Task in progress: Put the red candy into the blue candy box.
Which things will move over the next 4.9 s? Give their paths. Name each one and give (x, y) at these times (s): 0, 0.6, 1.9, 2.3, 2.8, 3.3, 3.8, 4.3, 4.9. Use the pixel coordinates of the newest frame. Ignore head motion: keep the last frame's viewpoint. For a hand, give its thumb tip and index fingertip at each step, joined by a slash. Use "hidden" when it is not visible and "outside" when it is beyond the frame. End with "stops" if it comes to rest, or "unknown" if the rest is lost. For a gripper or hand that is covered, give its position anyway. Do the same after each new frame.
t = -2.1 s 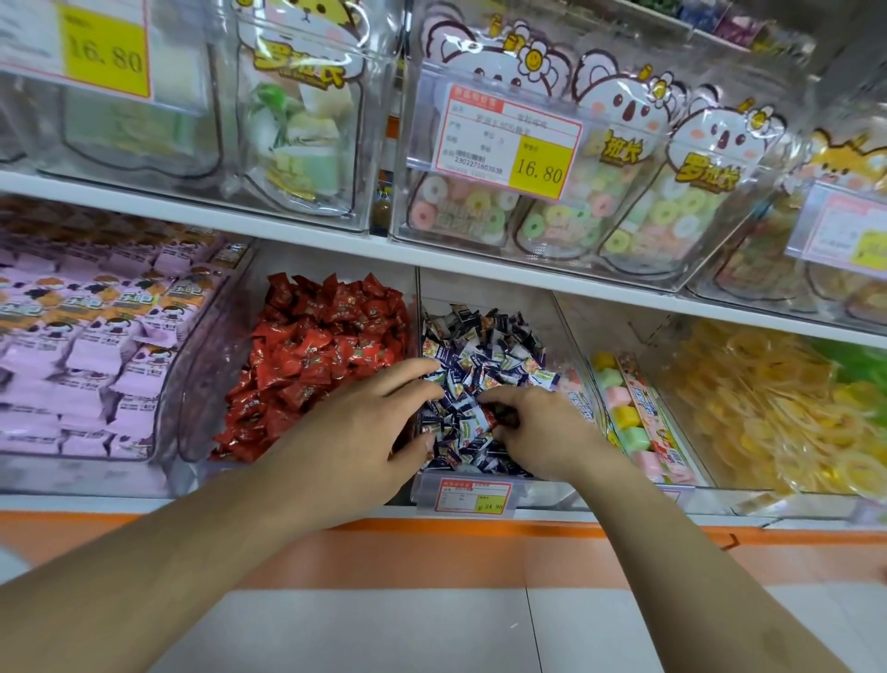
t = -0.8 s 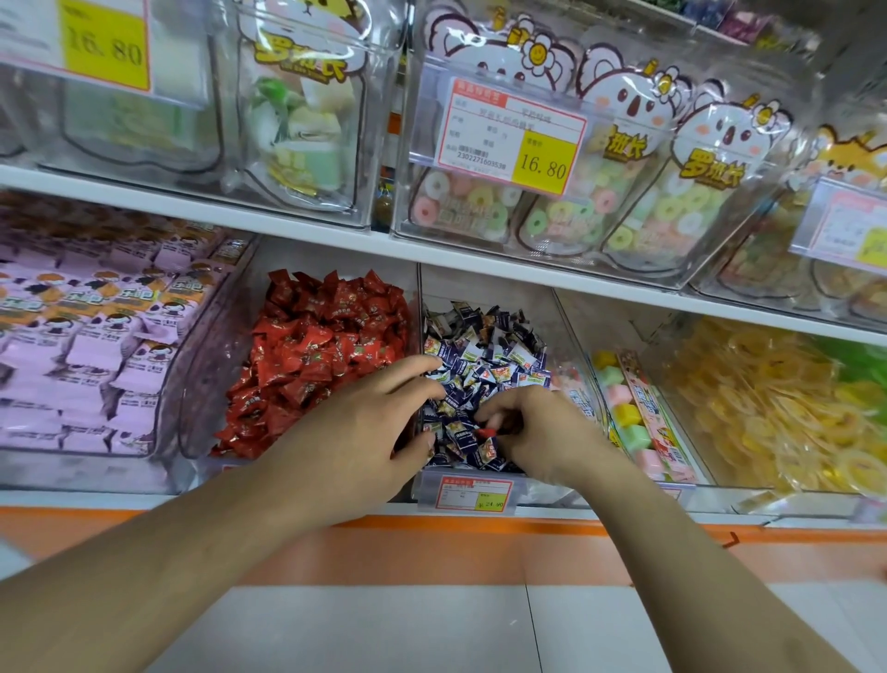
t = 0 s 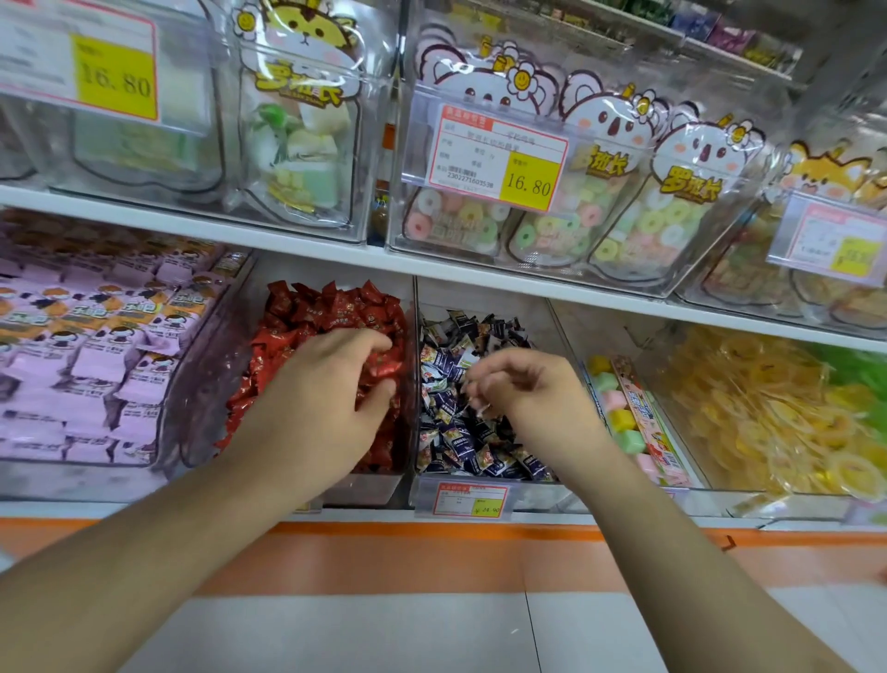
red wrapped candy: hidden hidden (469, 418) hidden hidden hidden hidden (466, 428) (482, 382)
left hand: (395, 377)/(397, 340) (439, 437)/(451, 388) (437, 437)/(451, 402) (437, 439)/(450, 407) (437, 439)/(452, 409) (438, 439)/(452, 409) (436, 440)/(453, 413) (438, 441)/(454, 414) (444, 421)/(455, 366)
right hand: (492, 385)/(473, 385) (473, 426)/(462, 381) (505, 383)/(492, 363) (476, 421)/(455, 409) (469, 428)/(459, 402) (493, 422)/(467, 412) (489, 426)/(469, 437) (486, 428)/(459, 422) (481, 379)/(489, 373)

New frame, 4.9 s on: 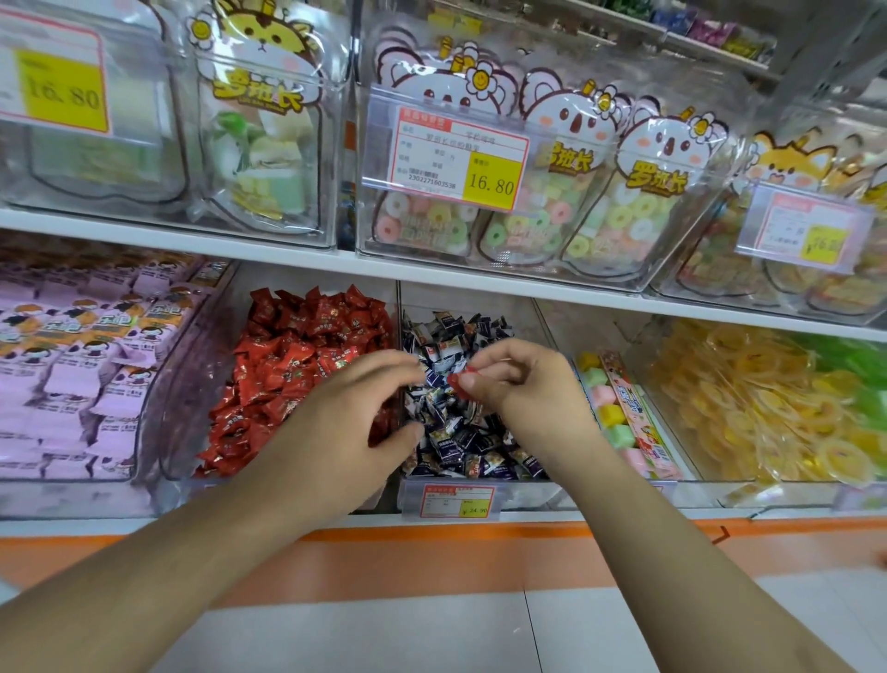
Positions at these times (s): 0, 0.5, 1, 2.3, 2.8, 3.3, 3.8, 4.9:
red wrapped candy: hidden hidden hidden (417, 465) (428, 403) hidden hidden hidden
left hand: (425, 424)/(435, 368) (370, 383)/(375, 335) (420, 432)/(439, 376) (418, 437)/(437, 390) (428, 414)/(426, 366) (407, 431)/(432, 394) (412, 439)/(431, 415) (372, 391)/(381, 327)
right hand: (463, 379)/(472, 373) (443, 426)/(424, 434) (469, 439)/(454, 395) (429, 461)/(413, 457) (443, 398)/(441, 402) (457, 463)/(440, 462) (462, 449)/(446, 460) (492, 399)/(474, 397)

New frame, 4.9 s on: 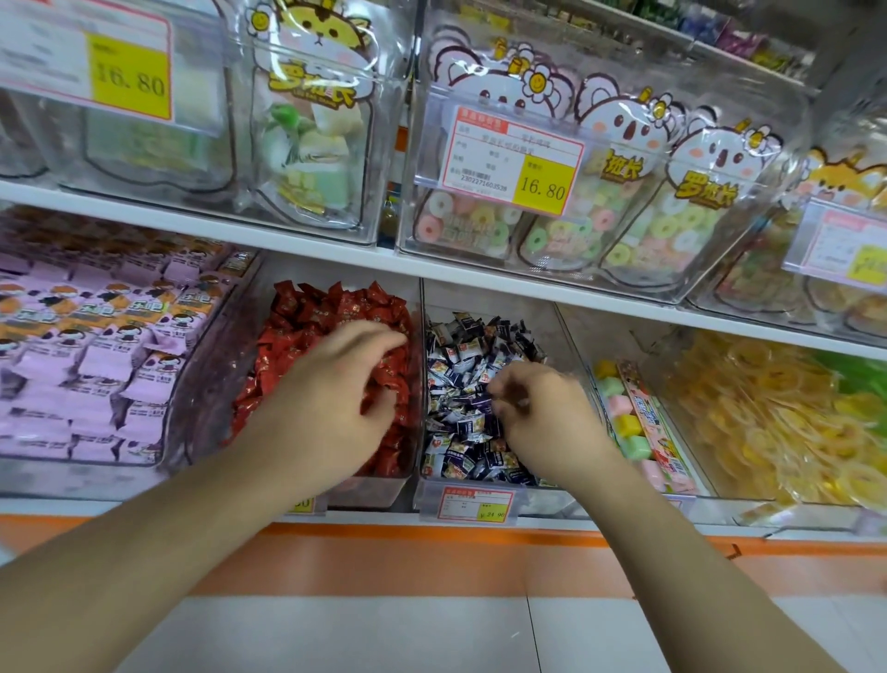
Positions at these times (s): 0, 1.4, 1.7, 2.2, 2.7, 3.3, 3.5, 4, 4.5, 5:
left hand: (398, 390)/(409, 326) (440, 420)/(459, 382) (441, 422)/(459, 380) (439, 421)/(457, 377) (439, 422)/(456, 380) (438, 424)/(458, 384) (438, 424)/(456, 385) (436, 426)/(451, 390) (436, 427)/(455, 390) (533, 437)/(554, 402)
right hand: (513, 404)/(496, 401) (428, 443)/(422, 388) (474, 439)/(482, 428) (429, 425)/(423, 370) (459, 436)/(466, 426) (478, 415)/(470, 387) (421, 444)/(416, 396) (464, 419)/(461, 410) (479, 394)/(458, 370) (603, 417)/(592, 386)

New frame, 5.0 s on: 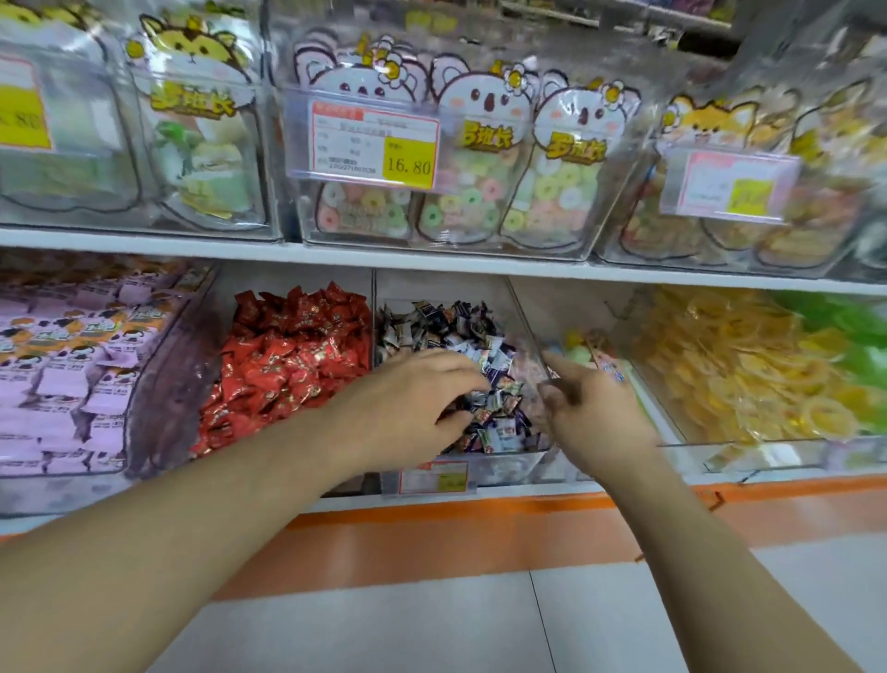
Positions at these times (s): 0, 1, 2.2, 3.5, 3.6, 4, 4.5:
red wrapped candy: hidden hidden hidden (487, 418) (483, 417) (444, 393) (378, 351)
left hand: (475, 405)/(496, 371) (504, 425)/(517, 416) (490, 437)/(506, 432) (493, 431)/(505, 421) (483, 435)/(502, 416) (473, 427)/(493, 422) (379, 339)/(387, 335)

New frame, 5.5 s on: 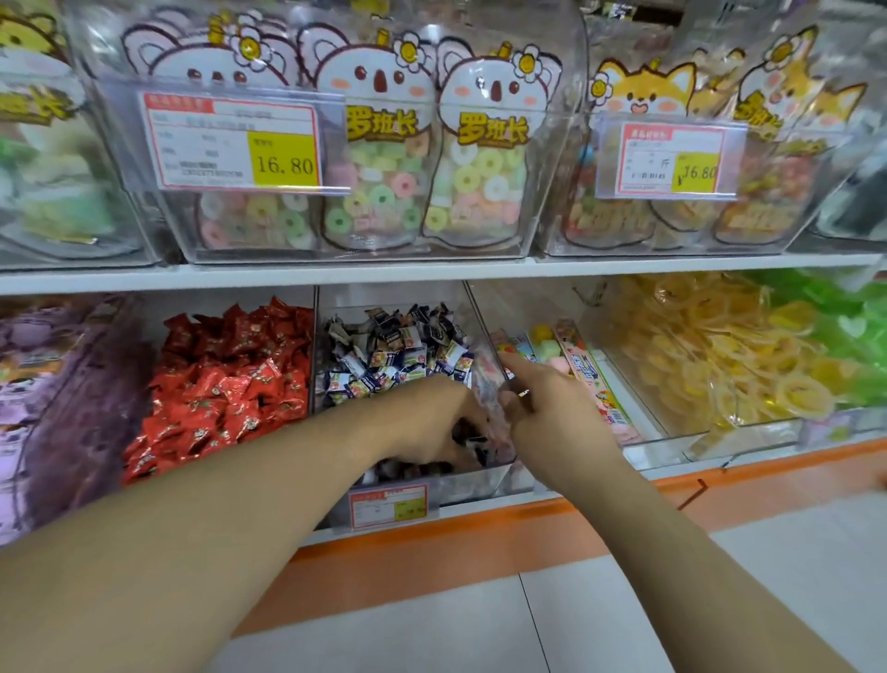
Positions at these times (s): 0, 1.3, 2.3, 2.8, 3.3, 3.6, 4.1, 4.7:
red wrapped candy: hidden (456, 456) (393, 382) hidden hidden hidden hidden hidden
left hand: (479, 465)/(490, 439) (404, 401)/(433, 404) (400, 387)/(413, 375) (383, 422)/(399, 371) (422, 410)/(443, 397) (398, 402)/(400, 397) (436, 427)/(462, 391) (437, 415)/(449, 400)
right hand: (516, 391)/(501, 368) (509, 389)/(500, 345) (511, 391)/(501, 345) (514, 393)/(498, 348) (516, 391)/(496, 360) (515, 390)/(501, 363) (514, 391)/(497, 363) (516, 393)/(498, 373)

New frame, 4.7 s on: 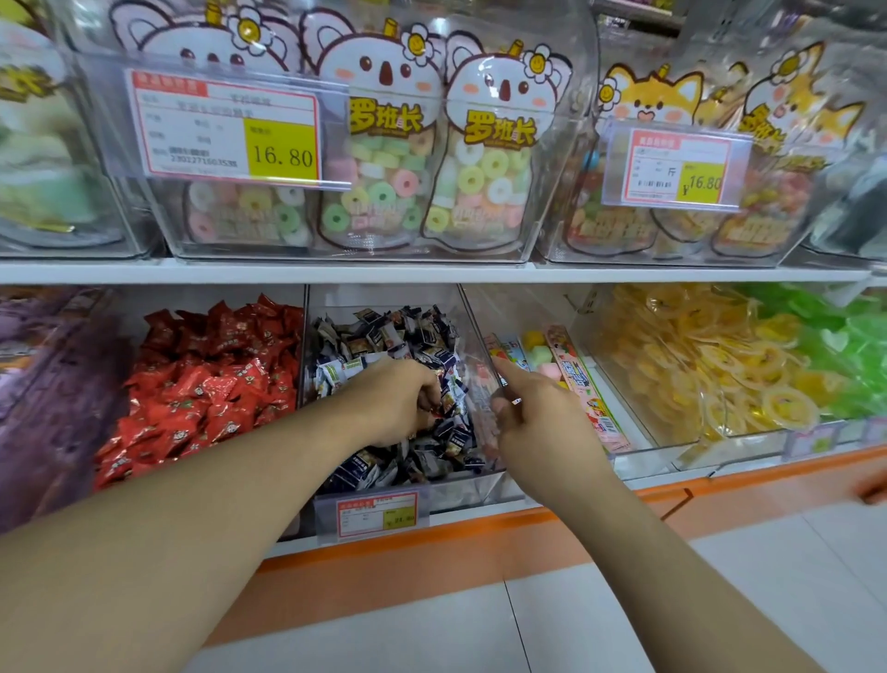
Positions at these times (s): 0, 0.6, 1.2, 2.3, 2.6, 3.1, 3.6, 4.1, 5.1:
left hand: (428, 420)/(440, 405) (427, 420)/(443, 411) (410, 408)/(427, 387) (467, 428)/(478, 382) (438, 425)/(450, 400) (395, 394)/(399, 382) (460, 420)/(461, 365) (438, 469)/(441, 427) (446, 448)/(452, 419)
right hand: (510, 399)/(492, 378) (508, 398)/(493, 373) (455, 391)/(446, 403) (507, 400)/(493, 359) (511, 399)/(492, 364) (511, 394)/(495, 359) (510, 395)/(493, 364) (513, 395)/(495, 358) (506, 400)/(493, 360)

